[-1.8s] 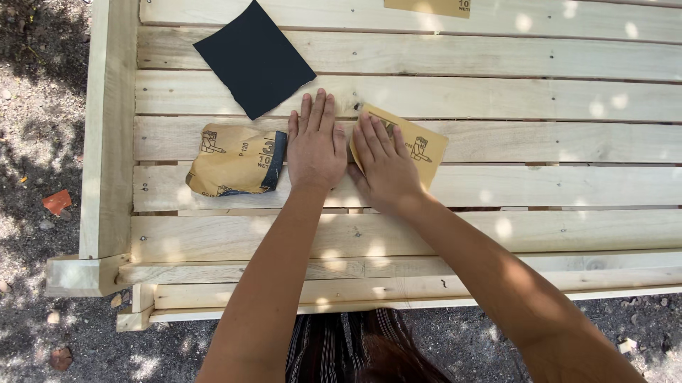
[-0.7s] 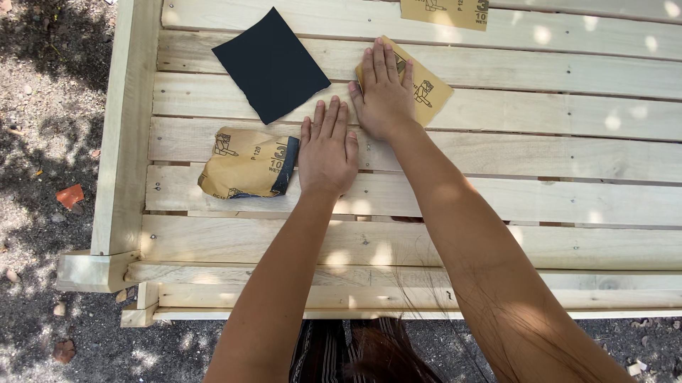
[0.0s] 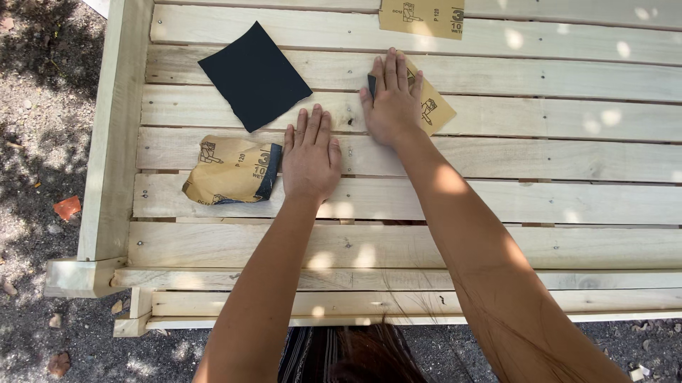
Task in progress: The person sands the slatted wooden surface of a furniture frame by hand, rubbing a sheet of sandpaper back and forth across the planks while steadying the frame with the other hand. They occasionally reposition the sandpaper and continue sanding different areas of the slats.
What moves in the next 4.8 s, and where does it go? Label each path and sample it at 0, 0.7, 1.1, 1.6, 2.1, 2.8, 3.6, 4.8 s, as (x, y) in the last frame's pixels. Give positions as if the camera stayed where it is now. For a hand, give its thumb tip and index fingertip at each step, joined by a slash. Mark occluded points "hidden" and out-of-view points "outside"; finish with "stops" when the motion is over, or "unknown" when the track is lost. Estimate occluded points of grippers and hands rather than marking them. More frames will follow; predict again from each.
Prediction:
folded tan sandpaper sheet: (411, 102) (438, 114) (448, 166) (439, 180) (444, 102) (437, 109) (441, 151) (448, 101)
left hand: (335, 140)/(325, 112) (377, 141)/(359, 109) (378, 140)/(359, 108) (380, 142)/(363, 107) (375, 137)/(364, 107) (376, 136)/(365, 107) (381, 136)/(367, 107) (382, 138)/(369, 109)
right hand: (362, 90)/(380, 55) (393, 87)/(411, 52) (406, 173)/(412, 138) (398, 194)/(392, 158) (393, 99)/(401, 66) (386, 107)/(402, 71) (393, 160)/(403, 120) (400, 85)/(416, 52)

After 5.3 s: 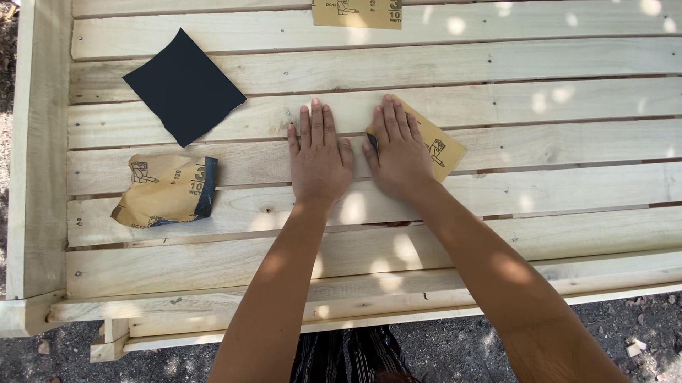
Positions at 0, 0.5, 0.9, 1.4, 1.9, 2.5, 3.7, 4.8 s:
folded tan sandpaper sheet: (418, 144) (431, 192) (418, 95) (432, 144) (444, 184) (447, 158) (452, 85) (491, 172)
left hand: (343, 141)/(324, 107) (345, 140)/(324, 104) (343, 136)/(325, 103) (363, 134)/(337, 102) (361, 131)/(337, 99) (362, 129)/(339, 97) (378, 125)/(352, 95) (380, 133)/(355, 103)
right hand: (366, 143)/(380, 106) (380, 202)/(380, 165) (363, 81)/(378, 46) (382, 151)/(395, 112) (396, 199)/(401, 159) (393, 170)/(402, 129) (400, 69)/(412, 35) (443, 179)/(456, 139)

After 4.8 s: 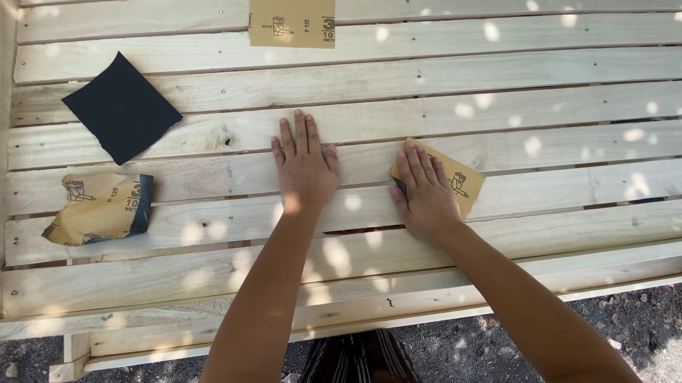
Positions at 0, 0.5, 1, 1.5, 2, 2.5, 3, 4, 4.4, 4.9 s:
folded tan sandpaper sheet: (437, 181) (433, 159) (424, 96) (432, 139) (444, 194) (434, 120) (432, 106) (445, 180) (435, 115) (432, 114)
right hand: (393, 188)/(404, 151) (383, 168)/(391, 132) (371, 83)/(389, 51) (382, 135)/(394, 101) (392, 203)/(400, 165) (383, 113)/(387, 82) (387, 97)/(404, 66) (394, 186)/(405, 147) (385, 106)/(402, 74) (382, 144)/(423, 100)

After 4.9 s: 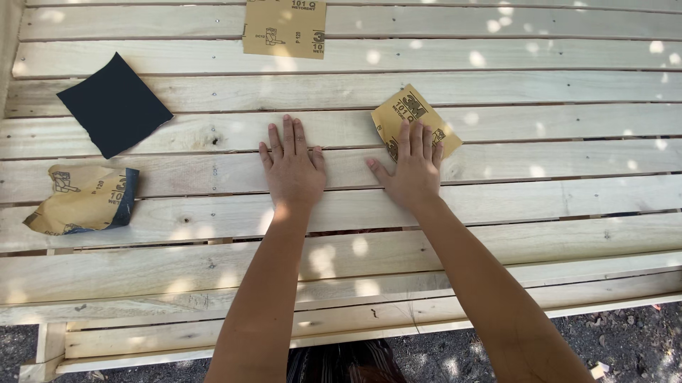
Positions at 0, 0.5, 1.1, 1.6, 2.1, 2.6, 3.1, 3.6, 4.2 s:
folded tan sandpaper sheet: (417, 129) (423, 132) (421, 141) (418, 152) (410, 144) (407, 143) (416, 137) (421, 139) (431, 176)
right hand: (368, 156)/(409, 115) (382, 125)/(403, 99) (376, 140)/(392, 108) (370, 144)/(388, 112) (363, 140)/(379, 109) (363, 140)/(376, 108) (374, 134)/(392, 103) (377, 134)/(392, 104) (387, 176)/(400, 144)

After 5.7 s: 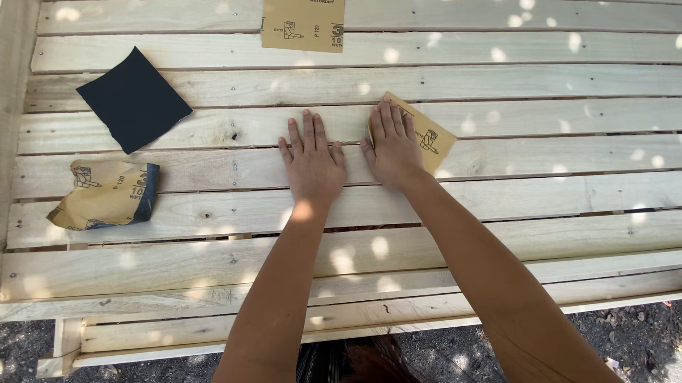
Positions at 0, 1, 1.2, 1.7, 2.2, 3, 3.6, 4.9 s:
folded tan sandpaper sheet: (411, 135) (407, 120) (418, 183) (413, 124) (414, 119) (434, 163) (445, 167) (433, 135)
right hand: (361, 141)/(376, 106) (360, 117)/(375, 86) (369, 194)/(378, 155) (363, 127)/(379, 95) (364, 112)/(380, 82) (389, 170)/(405, 135) (397, 164)/(412, 129) (389, 146)/(404, 115)

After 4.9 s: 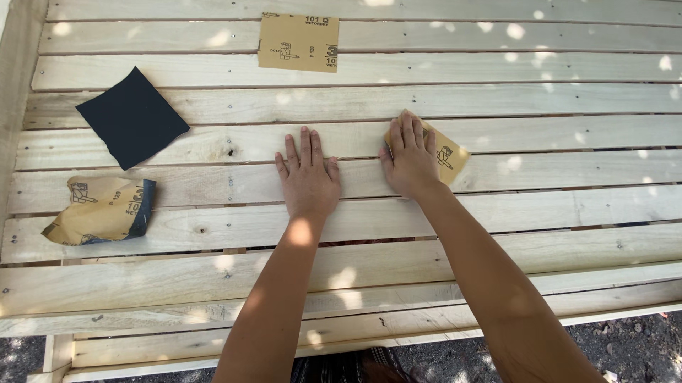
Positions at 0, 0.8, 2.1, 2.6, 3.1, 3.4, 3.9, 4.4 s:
folded tan sandpaper sheet: (427, 151) (400, 149) (396, 209) (392, 198) (390, 162) (398, 189) (403, 214) (390, 167)
left hand: (331, 157)/(312, 131) (331, 157)/(314, 130) (316, 162)/(304, 133) stops
right hand: (384, 161)/(399, 132) (355, 152)/(367, 119) (354, 221)/(358, 183) (350, 210)/(358, 172) (345, 171)/(355, 134) (353, 199)/(358, 162) (355, 223)/(365, 186) (343, 172)/(355, 136)

